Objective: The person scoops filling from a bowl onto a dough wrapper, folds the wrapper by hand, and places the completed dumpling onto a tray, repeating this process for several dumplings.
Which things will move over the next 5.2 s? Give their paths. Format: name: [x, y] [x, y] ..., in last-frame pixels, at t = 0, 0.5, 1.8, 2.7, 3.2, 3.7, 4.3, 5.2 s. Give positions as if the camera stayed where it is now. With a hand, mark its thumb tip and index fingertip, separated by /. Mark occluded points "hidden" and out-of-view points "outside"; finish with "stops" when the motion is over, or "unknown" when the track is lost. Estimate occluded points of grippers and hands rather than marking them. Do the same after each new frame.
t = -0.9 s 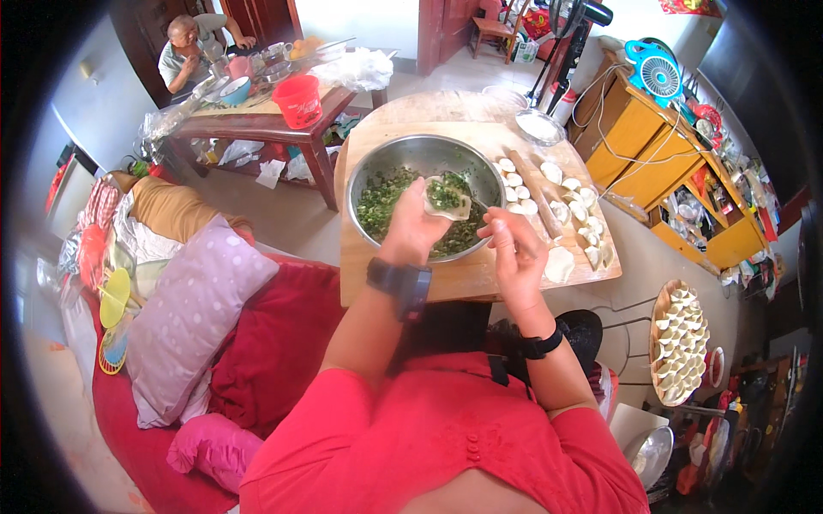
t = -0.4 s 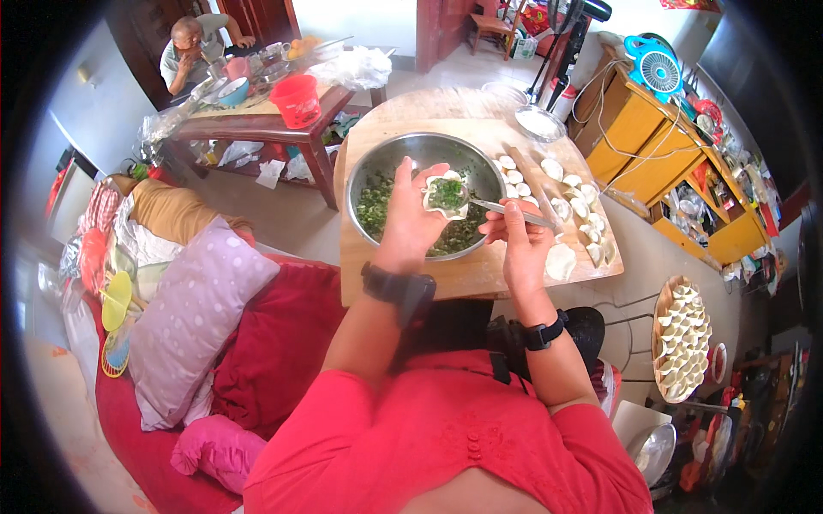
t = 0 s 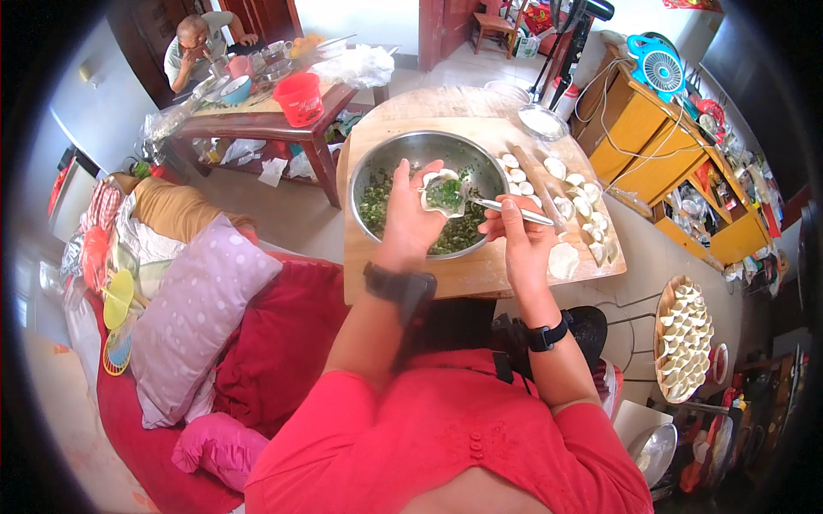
dumpling wrapper with green filling: [444, 193] [419, 193] [480, 210] hidden hidden [503, 232] [505, 234] [520, 250]
metal spoon: [499, 207] [480, 221] hidden hidden hidden hidden [471, 218] [471, 218]
left hand: [400, 163]/[438, 162] [386, 170]/[415, 170] [464, 201]/[482, 196] [498, 203]/[517, 201] [492, 219]/[506, 214] [488, 196]/[521, 197] [514, 244]/[534, 215] [522, 256]/[540, 237]
right hand: [516, 200]/[502, 198] [493, 230]/[498, 217] [487, 219]/[486, 191] [512, 220]/[503, 210] [510, 240]/[501, 229] [503, 231]/[509, 208] [516, 233]/[514, 220] [516, 243]/[510, 231]

